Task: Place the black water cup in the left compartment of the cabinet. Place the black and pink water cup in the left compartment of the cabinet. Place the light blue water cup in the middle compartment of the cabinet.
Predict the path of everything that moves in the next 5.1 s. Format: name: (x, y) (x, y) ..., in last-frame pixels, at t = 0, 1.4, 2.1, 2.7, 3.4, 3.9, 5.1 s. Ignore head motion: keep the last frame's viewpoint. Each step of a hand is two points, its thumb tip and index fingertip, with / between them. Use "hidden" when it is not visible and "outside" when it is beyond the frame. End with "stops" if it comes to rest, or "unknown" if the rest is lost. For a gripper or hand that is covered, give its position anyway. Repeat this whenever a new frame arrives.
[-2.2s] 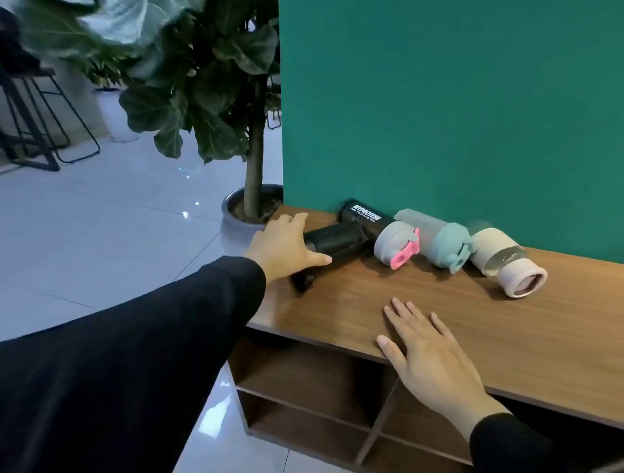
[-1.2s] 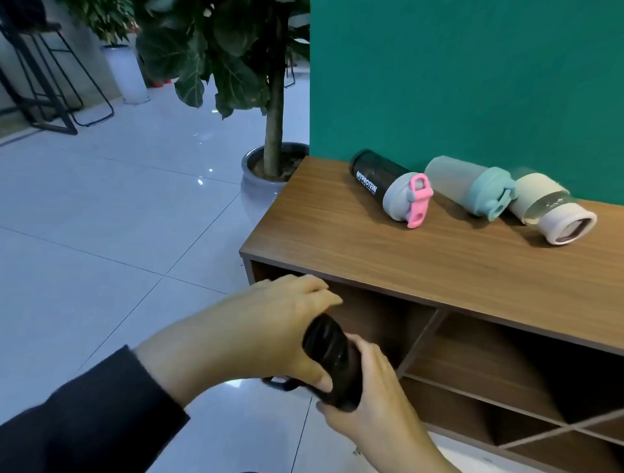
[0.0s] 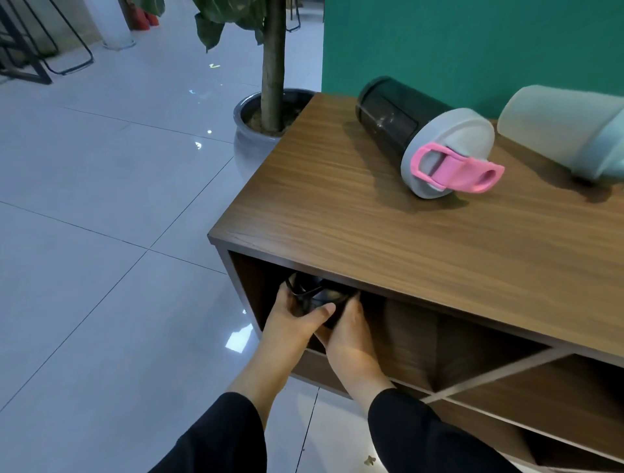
black shaker cup with pink cap: (424, 137) (437, 299) (395, 371) (386, 313) (397, 320) stops
light blue shaker cup: (570, 132) (570, 132) (570, 132) (570, 132) (570, 132) (585, 130) outside
left hand: (333, 309)/(308, 276) (219, 375)/(305, 347) (347, 357)/(368, 381) (344, 337)/(342, 341) (354, 340)/(350, 340) (363, 337)/(367, 342) outside/(459, 440)

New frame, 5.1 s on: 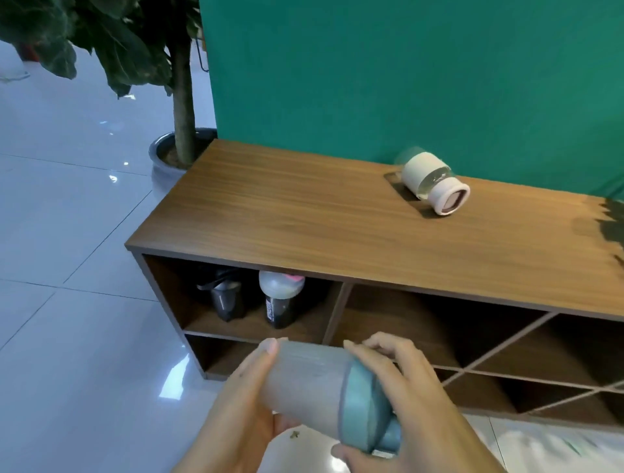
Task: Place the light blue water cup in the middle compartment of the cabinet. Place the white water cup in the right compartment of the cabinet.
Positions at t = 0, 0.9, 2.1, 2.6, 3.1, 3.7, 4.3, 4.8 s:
light blue shaker cup: (330, 393) (370, 313) stops
white-sleeved glass cup: (432, 180) (432, 180) (433, 174) (466, 211) (444, 389) (442, 332) (431, 323) (434, 324)
left hand: (285, 340)/(290, 338) (292, 340)/(305, 352) (301, 331)/(313, 344) (315, 329)/(327, 341) (395, 346)/(394, 353) (383, 352)/(379, 350) (379, 342)/(376, 339) (412, 355)/(405, 339)
right hand: (324, 463)/(333, 351) (362, 317)/(380, 298) (427, 193)/(467, 178) (490, 228)/(531, 184) (440, 407)/(490, 360) (431, 326)/(465, 308) (418, 314)/(444, 300) (475, 329)/(471, 326)

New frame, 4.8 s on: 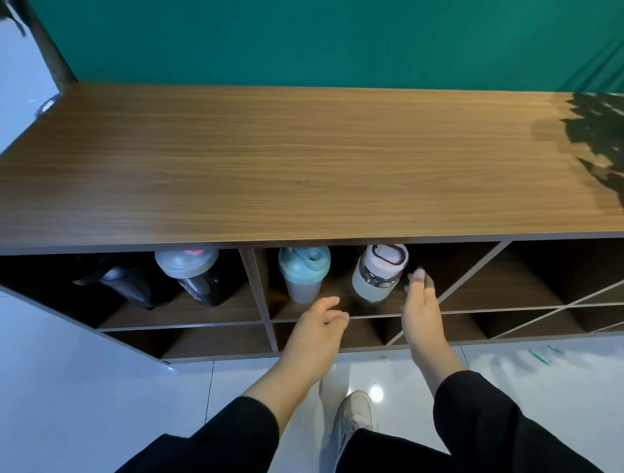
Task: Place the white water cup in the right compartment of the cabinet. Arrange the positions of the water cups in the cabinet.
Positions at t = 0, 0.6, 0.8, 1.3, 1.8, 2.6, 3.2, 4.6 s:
black shaker cup with pink cap: (193, 273) (193, 273) (193, 273) (193, 273) (193, 273) (193, 273) (196, 271) (209, 267)
white-sleeved glass cup: (378, 272) (394, 268) (395, 268) (395, 273) stops
left hand: (345, 316)/(342, 296) (400, 296)/(376, 256) (403, 291)/(385, 254) (361, 317)/(354, 300) (306, 303)/(286, 270) (295, 328)/(302, 329) (190, 303)/(161, 280) (110, 298)/(89, 279)
right hand: (420, 272)/(420, 267) (421, 274)/(417, 266) (422, 277)/(421, 269) (392, 310)/(377, 314) (322, 294)/(314, 268) (314, 319)/(308, 329) (190, 283)/(221, 273) (151, 319)/(162, 281)

